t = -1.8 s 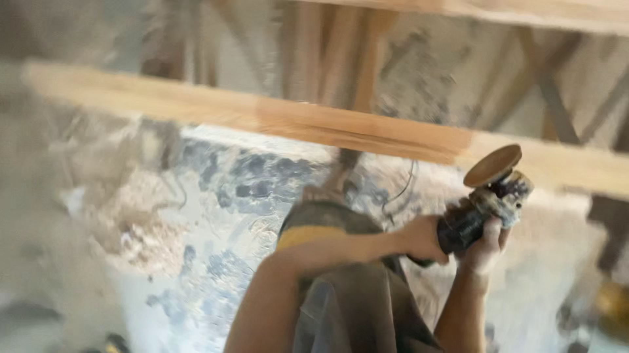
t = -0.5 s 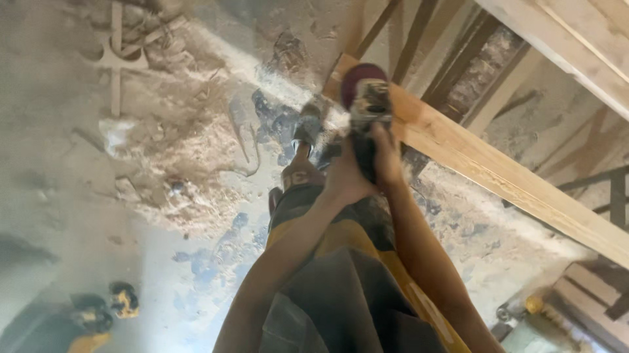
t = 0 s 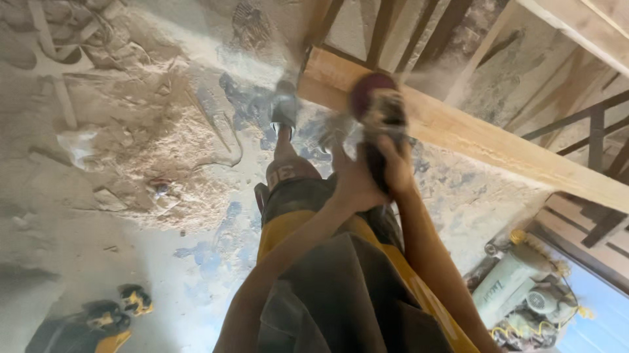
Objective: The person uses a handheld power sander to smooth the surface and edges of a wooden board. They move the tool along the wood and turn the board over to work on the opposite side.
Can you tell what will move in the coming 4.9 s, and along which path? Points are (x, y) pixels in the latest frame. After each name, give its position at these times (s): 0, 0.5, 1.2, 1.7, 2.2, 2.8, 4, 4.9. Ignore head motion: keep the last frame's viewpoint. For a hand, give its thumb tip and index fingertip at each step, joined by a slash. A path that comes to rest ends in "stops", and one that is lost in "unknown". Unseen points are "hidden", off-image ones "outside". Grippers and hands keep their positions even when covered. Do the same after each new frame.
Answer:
handheld power sander with maroon disc: (382, 126) (336, 93) (344, 102) (426, 135) (478, 154) (406, 104) (444, 153) (326, 107)
left hand: (393, 198)/(368, 143) (364, 174)/(328, 120) (376, 185)/(340, 128) (426, 205)/(404, 146) (467, 216)/(452, 166) (395, 180)/(377, 119) (423, 215)/(414, 160) (356, 186)/(329, 125)
right hand: (379, 141)/(376, 133) (332, 115)/(330, 109) (342, 121)/(344, 109) (426, 145)/(414, 140) (479, 160)/(466, 155) (405, 115)/(394, 103) (441, 158)/(428, 153) (317, 125)/(334, 112)

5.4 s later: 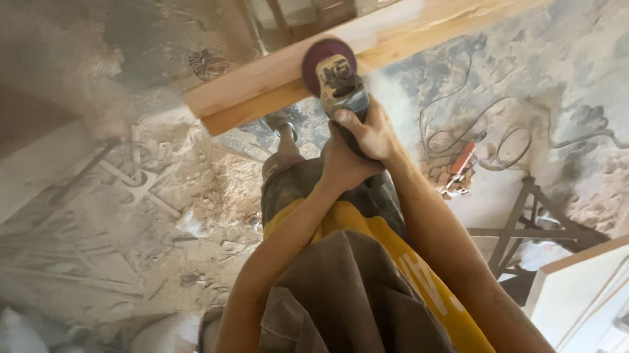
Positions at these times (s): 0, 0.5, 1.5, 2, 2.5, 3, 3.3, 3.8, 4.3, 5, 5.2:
handheld power sander with maroon disc: (342, 92) (456, 55) (410, 59) outside outside (447, 18) (435, 28) outside outside (520, 9) outside
left hand: (387, 162)/(347, 120) (477, 133)/(440, 89) (463, 126)/(435, 79) (588, 76)/(544, 21) (593, 64)/(557, 6) (489, 96)/(447, 42) (490, 97)/(426, 47) (584, 86)/(548, 29) outside (572, 77)/(540, 29) (623, 66)/(576, 19)
right hand: (338, 113)/(343, 98) (458, 70)/(449, 59) (414, 79)/(432, 44) (565, 6)/(540, 8) outside (447, 41)/(443, 21) (431, 46)/(434, 31) (584, 6)/(562, 5) outside (525, 33)/(523, 20) (601, 7)/outside

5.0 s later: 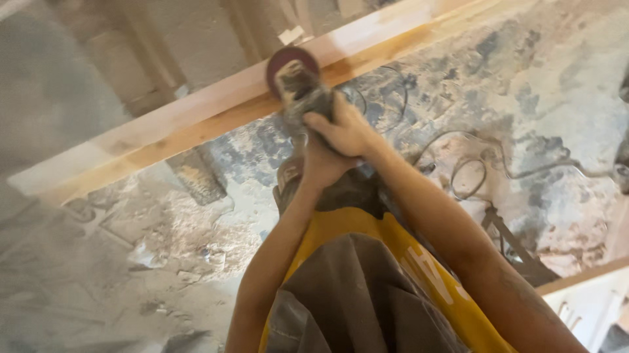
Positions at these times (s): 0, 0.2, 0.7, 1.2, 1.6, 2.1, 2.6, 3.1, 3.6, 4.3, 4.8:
handheld power sander with maroon disc: (305, 96) (371, 75) (507, 29) outside (460, 8) (358, 55) outside outside outside (499, 11) outside
left hand: (365, 155)/(329, 112) (416, 144)/(377, 98) (529, 109)/(489, 56) (561, 78)/(537, 9) (476, 99)/(438, 28) (425, 119)/(383, 72) (543, 84)/(498, 27) outside (613, 42)/outside (562, 74)/(513, 28) outside
right hand: (308, 119)/(326, 100) (375, 94)/(385, 81) (515, 44)/(512, 32) outside (456, 28)/(446, 23) (368, 76)/(379, 55) (522, 13)/(518, 4) outside outside (508, 32)/(507, 16) outside

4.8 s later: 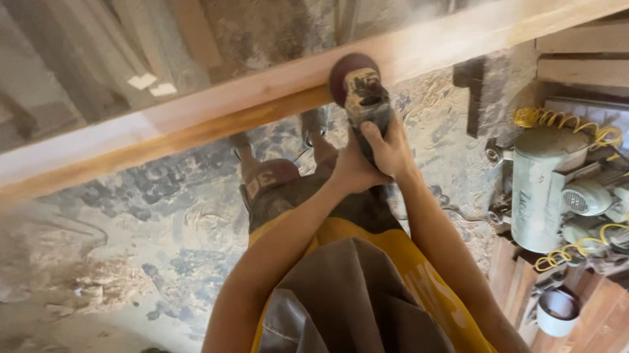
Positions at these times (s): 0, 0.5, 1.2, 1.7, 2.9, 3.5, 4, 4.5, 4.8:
handheld power sander with maroon disc: (368, 104) (431, 79) (350, 99) (320, 103) (371, 92) (482, 53) (334, 76) (404, 63) (476, 48)
left hand: (395, 176)/(362, 115) (430, 156)/(407, 94) (389, 167)/(368, 123) (366, 177)/(355, 134) (433, 140)/(400, 108) (489, 135)/(456, 87) (396, 138)/(346, 99) (456, 136)/(405, 88) (510, 124)/(463, 85)
right hand: (365, 124)/(371, 106) (427, 93)/(422, 82) (350, 120)/(363, 104) (326, 130)/(344, 109) (384, 115)/(388, 93) (481, 70)/(473, 65) (338, 98)/(350, 81) (409, 85)/(415, 72) (480, 63)/(481, 53)

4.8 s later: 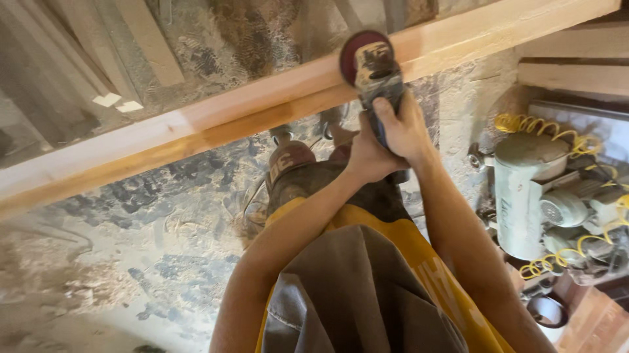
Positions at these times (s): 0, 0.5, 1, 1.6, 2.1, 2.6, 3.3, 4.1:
handheld power sander with maroon disc: (378, 83) (485, 59) (387, 79) (458, 80) (559, 40) (452, 61) (509, 53) outside
left hand: (414, 159)/(374, 117) (507, 135)/(468, 85) (427, 149)/(386, 99) (481, 154)/(439, 103) (564, 119)/(528, 69) (480, 134)/(439, 83) (553, 118)/(495, 79) outside/(603, 40)
right hand: (379, 100)/(387, 87) (486, 76)/(485, 63) (387, 98)/(401, 79) (459, 99)/(461, 87) (561, 55)/(552, 47) (454, 80)/(454, 62) (517, 70)/(508, 55) outside/(624, 15)

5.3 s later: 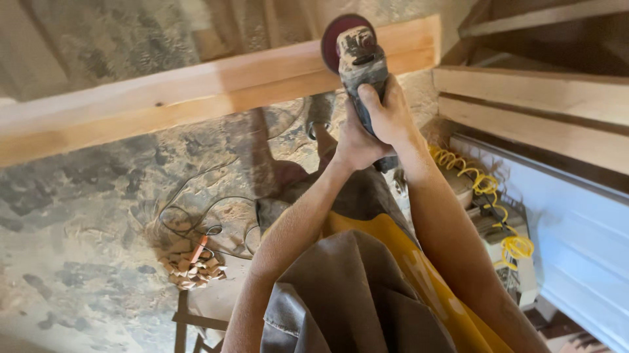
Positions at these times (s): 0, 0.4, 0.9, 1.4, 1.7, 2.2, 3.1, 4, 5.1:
handheld power sander with maroon disc: (363, 72) (436, 57) (380, 71) (443, 71) (435, 70) (395, 88) (399, 78) (436, 61) (472, 103)
left hand: (403, 144)/(361, 93) (443, 137)/(415, 86) (410, 147)/(377, 90) (445, 152)/(418, 94) (423, 154)/(409, 91) (415, 164)/(394, 113) (425, 151)/(400, 107) (437, 144)/(409, 78) (454, 168)/(445, 114)
right hand: (364, 88)/(372, 75) (436, 70)/(438, 61) (381, 87)/(390, 73) (445, 83)/(445, 69) (433, 84)/(431, 72) (395, 107)/(403, 94) (405, 99)/(412, 87) (439, 73)/(446, 63) (476, 115)/(462, 100)

